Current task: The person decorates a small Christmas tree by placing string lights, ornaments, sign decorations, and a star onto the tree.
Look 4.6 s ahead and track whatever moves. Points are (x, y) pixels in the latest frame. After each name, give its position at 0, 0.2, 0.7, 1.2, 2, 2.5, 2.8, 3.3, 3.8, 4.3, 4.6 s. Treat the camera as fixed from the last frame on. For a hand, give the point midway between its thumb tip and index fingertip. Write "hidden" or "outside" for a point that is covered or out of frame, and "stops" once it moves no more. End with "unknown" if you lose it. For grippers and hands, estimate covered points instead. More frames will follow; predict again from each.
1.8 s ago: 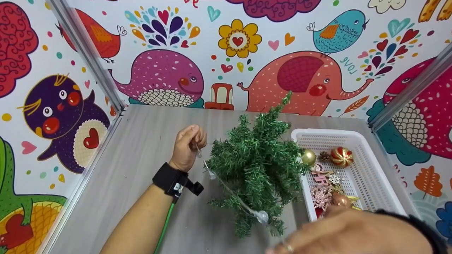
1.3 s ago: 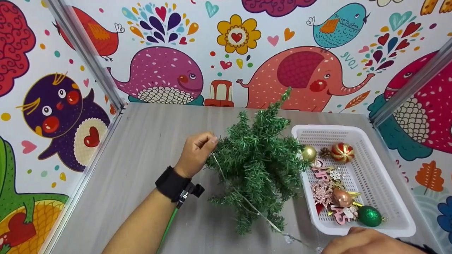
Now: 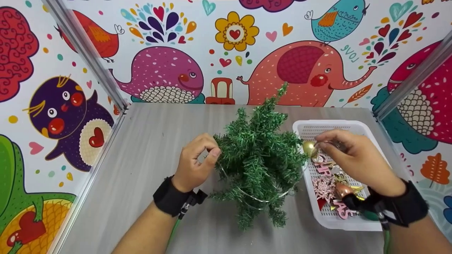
clear string lights: (260, 200) (259, 200) (258, 198) (260, 192) (259, 188) stops
left hand: (216, 156) (214, 153) (207, 137) (215, 127) (245, 113) (262, 122) (261, 123) (249, 97) (243, 108) (244, 121) (242, 121)
right hand: (317, 148) (311, 146) (302, 130) (297, 116) (277, 121) (273, 119) (279, 115) (283, 110) (282, 114) (284, 120) (296, 124)

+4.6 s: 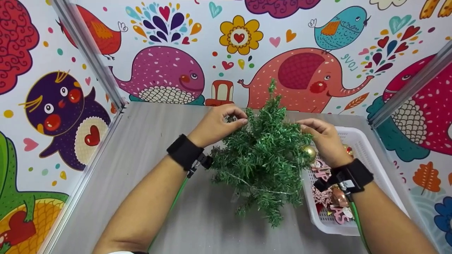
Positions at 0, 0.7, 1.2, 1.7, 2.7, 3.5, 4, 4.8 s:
red and gold striped ball ornament: (347, 152) (347, 152) (337, 154) (334, 155) (360, 212) outside outside (265, 229)
left hand: (246, 124) (185, 168) (217, 211) (230, 219) (250, 234) (259, 232) (267, 234) (263, 205)
right hand: (298, 129) (340, 142) (333, 155) (330, 157) (335, 193) (265, 253) unknown

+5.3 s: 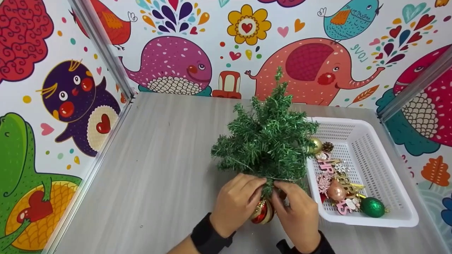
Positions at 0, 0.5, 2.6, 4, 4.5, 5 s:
gold ball ornament: (314, 145) (314, 145) (353, 136) (297, 206) (274, 234) (276, 232)
left hand: (262, 186) (262, 190) (247, 201) (256, 206) (268, 205) (265, 212)
right hand: (274, 189) (279, 191) (340, 136) (285, 202) (268, 220) unknown

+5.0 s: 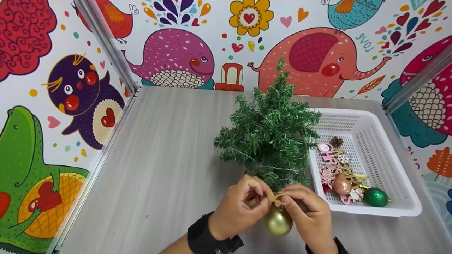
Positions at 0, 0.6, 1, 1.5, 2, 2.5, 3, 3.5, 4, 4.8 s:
gold ball ornament: (278, 222) (293, 205) (292, 185) (287, 185) (287, 183) (286, 180) stops
small pine cone ornament: (337, 142) (337, 142) (337, 142) (337, 142) (337, 142) (337, 142) (337, 142) (335, 142) (343, 136) (299, 189)
left hand: (266, 201) (292, 190) (292, 158) (284, 152) (286, 159) (284, 163) (255, 174) unknown

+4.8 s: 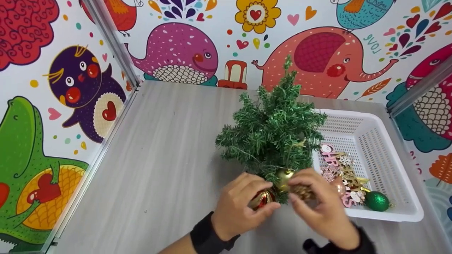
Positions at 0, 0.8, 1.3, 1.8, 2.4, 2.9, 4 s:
small pine cone ornament: (302, 192) (275, 194) (253, 180) (250, 163) (249, 160) (252, 161) (253, 162)
left hand: (274, 196) (263, 189) (253, 165) (249, 141) (251, 135) (254, 142) (233, 148)
right hand: (291, 190) (262, 191) (260, 167) (260, 142) (258, 139) (260, 143) (301, 163)

